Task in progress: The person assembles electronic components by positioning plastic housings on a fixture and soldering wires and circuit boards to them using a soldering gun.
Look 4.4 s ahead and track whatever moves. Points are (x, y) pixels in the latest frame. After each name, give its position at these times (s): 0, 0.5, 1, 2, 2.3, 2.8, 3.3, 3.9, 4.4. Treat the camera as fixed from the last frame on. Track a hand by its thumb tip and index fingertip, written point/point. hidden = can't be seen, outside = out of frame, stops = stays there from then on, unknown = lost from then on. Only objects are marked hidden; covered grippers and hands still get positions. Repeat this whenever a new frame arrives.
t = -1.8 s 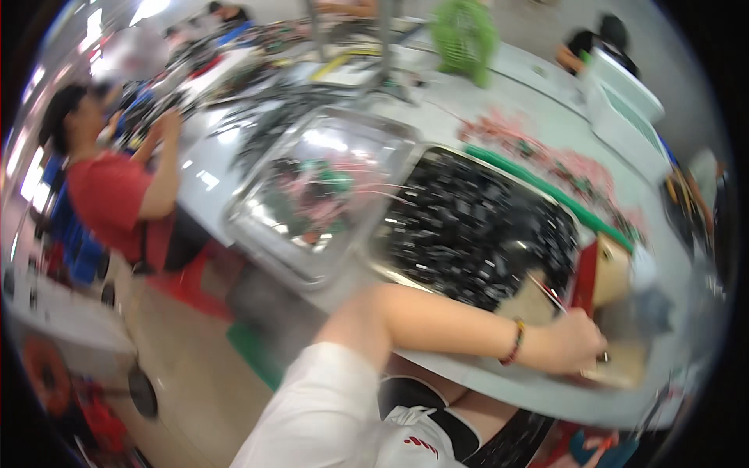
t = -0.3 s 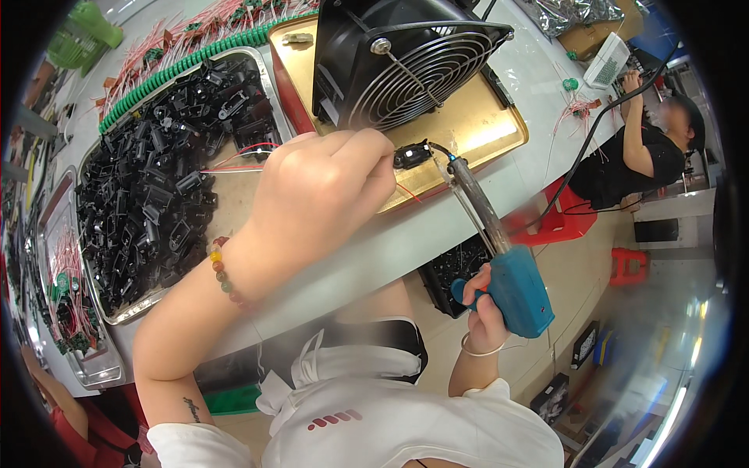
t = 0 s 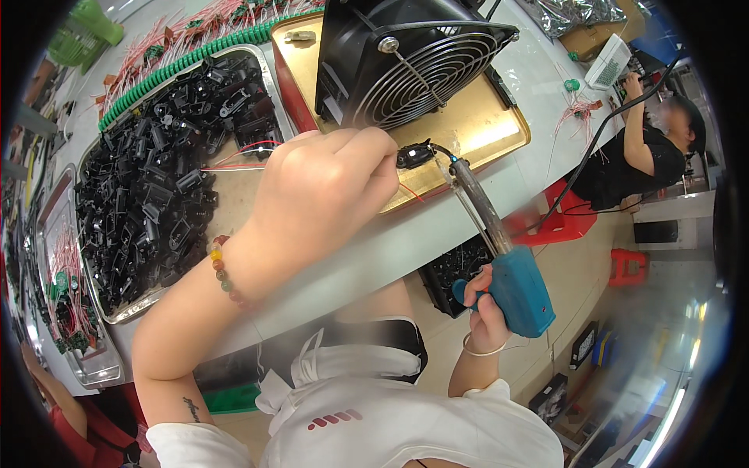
green circuit board with wires: (334, 158) (335, 156) (337, 154) (357, 156) (351, 147) (366, 141) stops
left hand: (377, 158)/(382, 151) (375, 160)/(376, 153) (373, 158)/(377, 153) (373, 203)/(393, 177) (371, 194)/(368, 190) (371, 173)/(375, 168) (365, 176)/(373, 171) (367, 176)/(377, 168) (373, 177)/(377, 167)
right hand: (480, 298)/(488, 259) (480, 297)/(488, 257) (488, 304)/(491, 260) (500, 302)/(498, 261) (487, 295)/(492, 265) (476, 276)/(486, 260) (472, 282)/(490, 261) (466, 297)/(495, 253) (487, 301)/(490, 260)

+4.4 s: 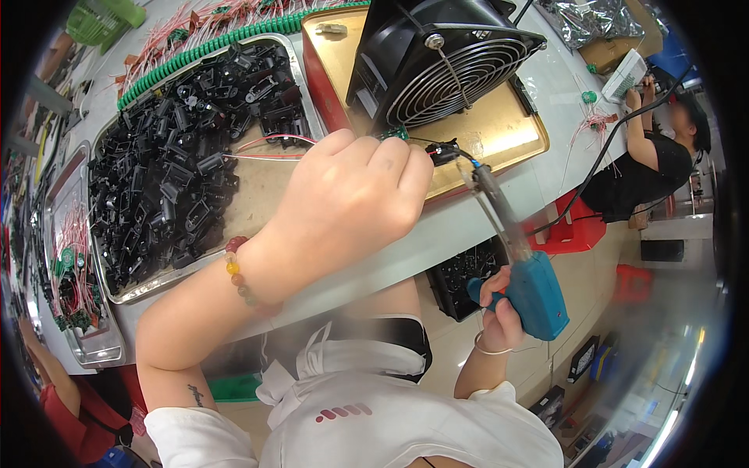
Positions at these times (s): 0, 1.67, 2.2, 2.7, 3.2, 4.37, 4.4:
blue soldering gun: (530, 275) (560, 273) (552, 261) (552, 262) (551, 280) (541, 283) (541, 284)
black plastic housing: (442, 152) (215, 154) (54, 296) (40, 311) hidden hidden hidden
green circuit board with wires: (394, 136) (289, 211) (61, 266) (63, 263) (63, 263) hidden hidden
left hand: (397, 172)/(403, 162) (134, 220)/(119, 160) (46, 292)/(49, 293) (27, 306)/(28, 310) (251, 133)/(245, 111) (288, 192)/(298, 174) (290, 195)/(299, 178)
right hand: (498, 303)/(502, 263) (535, 284)/(535, 250) (524, 275)/(529, 238) (525, 275)/(532, 234) (523, 298)/(530, 260) (512, 305)/(520, 262) (512, 305)/(520, 262)

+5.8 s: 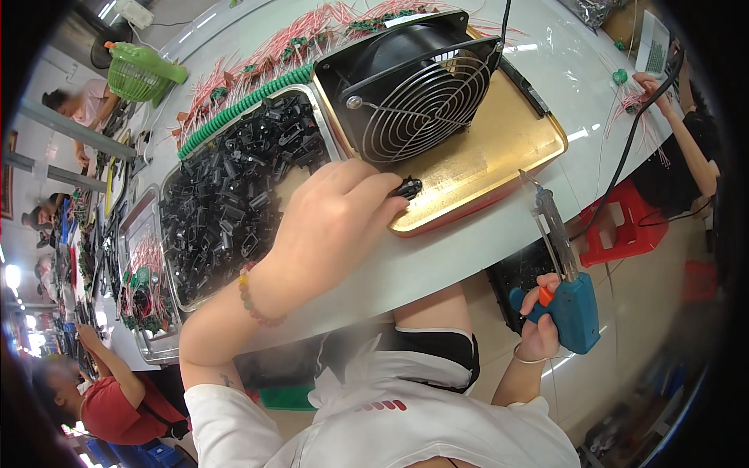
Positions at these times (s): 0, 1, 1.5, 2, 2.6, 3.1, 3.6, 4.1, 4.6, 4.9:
black plastic housing: hidden hidden hidden hidden hidden hidden (332, 219) (386, 184) (449, 175) (449, 172)
left hand: (394, 204)/(395, 181) (394, 207)/(400, 193) (394, 207)/(398, 190) (394, 204)/(396, 196) (319, 187)/(311, 164) (313, 217)/(324, 206) (324, 234)/(323, 222) (368, 213)/(365, 192) (428, 191)/(430, 180) (432, 190)/(432, 180)

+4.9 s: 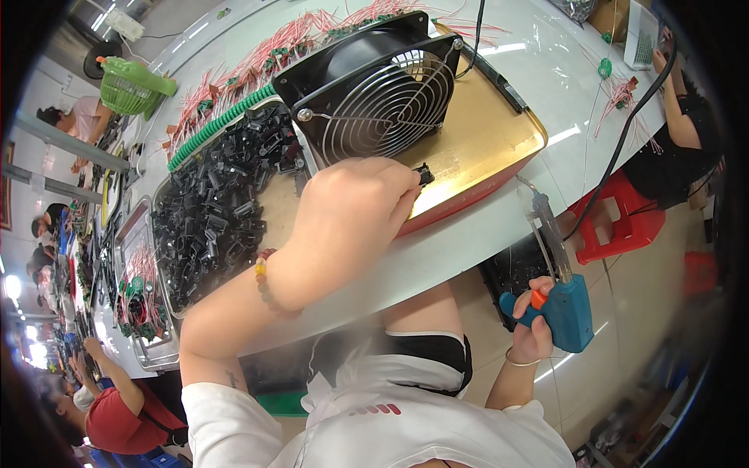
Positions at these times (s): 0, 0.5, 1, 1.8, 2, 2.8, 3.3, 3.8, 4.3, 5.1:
blue soldering gun: (566, 295) (574, 300) (569, 287) (566, 284) (566, 284) (565, 283) (558, 283) (570, 279) (562, 294) (528, 299)
green circuit board with wires: hidden hidden hidden (178, 154) (176, 158) (243, 228) (311, 247) (312, 206) (319, 205) (324, 204)
left hand: (406, 195)/(406, 184) (249, 166)/(245, 165) (182, 166)/(183, 164) (180, 158)/(182, 164) (171, 152)/(177, 157) (225, 242)/(220, 250) (328, 285)/(344, 257) (347, 254)/(342, 239) (344, 208)/(341, 218) (347, 204)/(349, 213)
right hand: (537, 321)/(544, 284) (542, 325)/(550, 287) (540, 317)/(545, 279) (537, 314)/(544, 275) (538, 312)/(545, 275) (535, 311)/(543, 272) (534, 313)/(541, 270) (547, 299)/(549, 260) (526, 322)/(536, 278) (486, 337)/(498, 285)

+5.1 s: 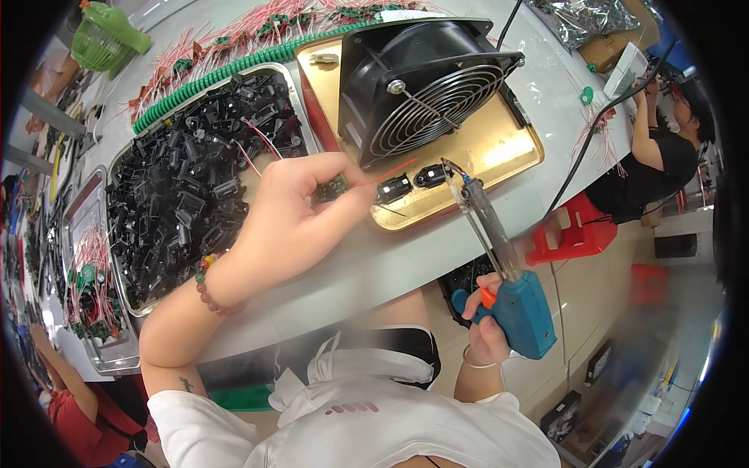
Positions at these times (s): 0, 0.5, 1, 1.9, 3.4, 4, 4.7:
blue soldering gun: (518, 295) (501, 310) (497, 306) (499, 301) (484, 311) (514, 311) (503, 306)
green circuit board with wires: (331, 188) (331, 194) (331, 195) (333, 189) (325, 195) (303, 173) (332, 162)
left hand: (359, 191)/(358, 201) (360, 196)/(349, 209) (360, 199)/(349, 208) (358, 190)/(344, 197) (355, 195)/(345, 192) (356, 181)/(348, 167) (342, 196)/(348, 187)
right hand: (480, 330)/(490, 281) (463, 330)/(468, 311) (456, 319)/(460, 314) (453, 331)/(477, 288) (449, 326)/(456, 305) (477, 337)/(488, 290) (466, 330)/(475, 307)

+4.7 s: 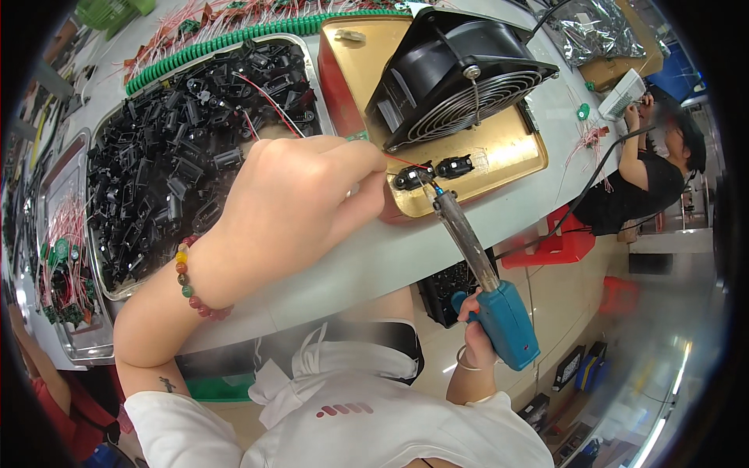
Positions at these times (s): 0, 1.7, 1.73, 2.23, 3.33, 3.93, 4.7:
blue soldering gun: (499, 303) (490, 316) (486, 317) (473, 316) (509, 307) (506, 301) (517, 299)
right hand: (461, 324)/(471, 303) (463, 316)/(478, 296) (461, 317)/(477, 297) (452, 320)/(474, 296) (475, 320)/(479, 296) (468, 301)/(475, 303) (481, 294)/(483, 301)

